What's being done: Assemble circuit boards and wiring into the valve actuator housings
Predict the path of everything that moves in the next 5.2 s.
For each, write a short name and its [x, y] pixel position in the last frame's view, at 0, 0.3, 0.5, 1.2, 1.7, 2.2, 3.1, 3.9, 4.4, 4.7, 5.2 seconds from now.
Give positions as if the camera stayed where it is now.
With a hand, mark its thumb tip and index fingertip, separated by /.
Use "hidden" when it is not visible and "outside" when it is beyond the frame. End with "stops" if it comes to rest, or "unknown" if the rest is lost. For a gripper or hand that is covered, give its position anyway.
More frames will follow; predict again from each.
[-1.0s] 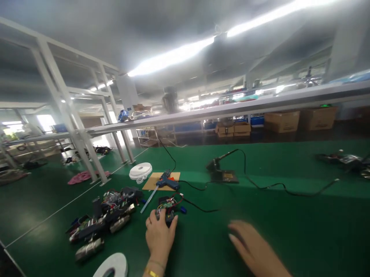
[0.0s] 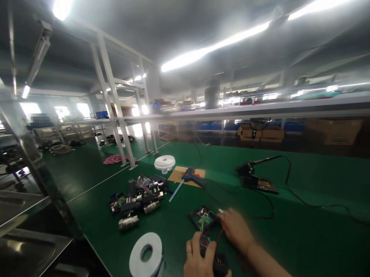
black valve actuator assembly with circuit board: [208, 239] [247, 274] outside outside outside outside outside outside outside outside outside
white double-sided tape roll: [146, 255] [146, 255] [146, 255] [146, 255] [150, 251] [149, 252] outside [255, 272] [254, 271] [255, 270] [178, 253]
left hand: [227, 272]/[216, 244] outside/[243, 262] outside/[254, 272] [278, 271]/outside [164, 251]/[151, 241] [157, 263]/[153, 254] outside outside outside outside [188, 261]/[183, 248]
right hand: [221, 220]/[219, 220] outside outside outside outside outside outside outside outside outside outside

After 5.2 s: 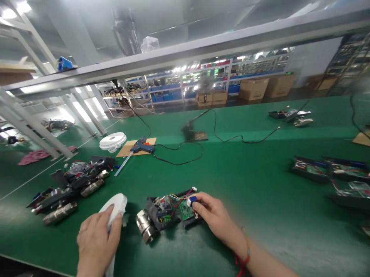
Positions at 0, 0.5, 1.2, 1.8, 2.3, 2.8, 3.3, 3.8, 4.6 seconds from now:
black valve actuator assembly with circuit board: [169, 214] [159, 203] [161, 195] [164, 195] stops
left hand: [119, 214]/[118, 207] [195, 224]/[183, 207] [192, 216]/[183, 206] [192, 215]/[184, 208] [191, 216]/[184, 209] [191, 215]/[188, 216] stops
right hand: [192, 203]/[188, 204] [195, 202]/[186, 202] [191, 213]/[181, 218] [194, 218]/[183, 215] [193, 217]/[189, 223] [192, 214]/[193, 216] [194, 214]/[193, 216] [196, 211]/[197, 213] [196, 207]/[197, 212]

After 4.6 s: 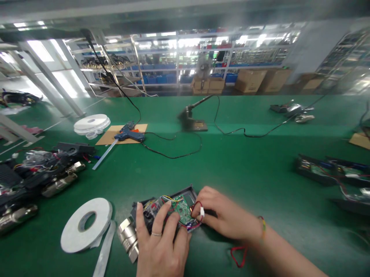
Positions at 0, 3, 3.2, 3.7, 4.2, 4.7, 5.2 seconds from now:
black valve actuator assembly with circuit board: [161, 218] [227, 207] stops
black valve actuator assembly with clear inner cover: [50, 172] outside outside [128, 236] [132, 235] [141, 211] [146, 204]
right hand: [196, 215]/[197, 221] [162, 206]/[157, 190] [155, 182]/[161, 162] [185, 221]/[171, 188] [185, 217]/[174, 190] [189, 197]/[174, 173] [186, 203]/[180, 183]

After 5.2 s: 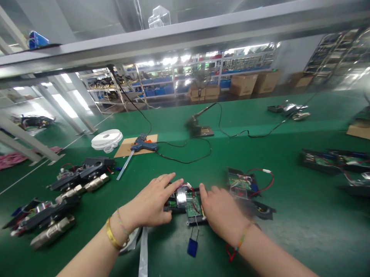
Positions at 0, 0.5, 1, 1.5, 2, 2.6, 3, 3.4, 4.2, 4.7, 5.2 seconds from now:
black valve actuator assembly with clear inner cover: [179, 202] [182, 203] [178, 202] [180, 202] [182, 203] [199, 202] [200, 203] [200, 202] [185, 204] [180, 203] [179, 200]
white double-sided tape roll: [131, 237] [131, 237] [131, 237] [118, 228] [136, 225] [186, 205] [184, 203] [182, 203] [129, 220] [126, 227] [126, 227]
left hand: [163, 211]/[181, 182] [187, 252]/[188, 239] [151, 228]/[145, 218] [133, 230]/[130, 218] [151, 234]/[147, 217] [193, 218]/[191, 199] [189, 219]/[191, 199] [185, 221]/[192, 198] [152, 231]/[144, 212] [188, 235]/[189, 220] [190, 226]/[192, 214]
right hand: [210, 202]/[201, 185] [209, 214]/[198, 208] [195, 231]/[185, 230] [198, 226]/[194, 217] [206, 216]/[199, 209] [209, 217]/[201, 212] [209, 218]/[201, 213] [206, 216]/[199, 210] [204, 207]/[200, 206] [209, 207]/[202, 200] [211, 214]/[198, 220]

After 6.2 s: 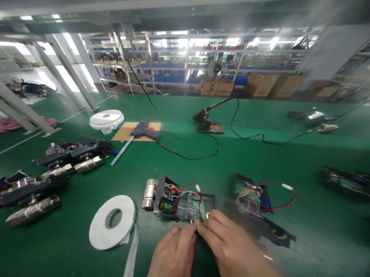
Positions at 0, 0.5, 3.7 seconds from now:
black valve actuator assembly with clear inner cover: [176, 202] [180, 202] [290, 251]
black valve actuator assembly with green battery: [29, 196] [29, 196] outside
left hand: [189, 234]/[198, 228] [184, 239]/[197, 231] outside
right hand: [212, 236]/[194, 228] [215, 232]/[201, 233] [149, 212]/[147, 194]

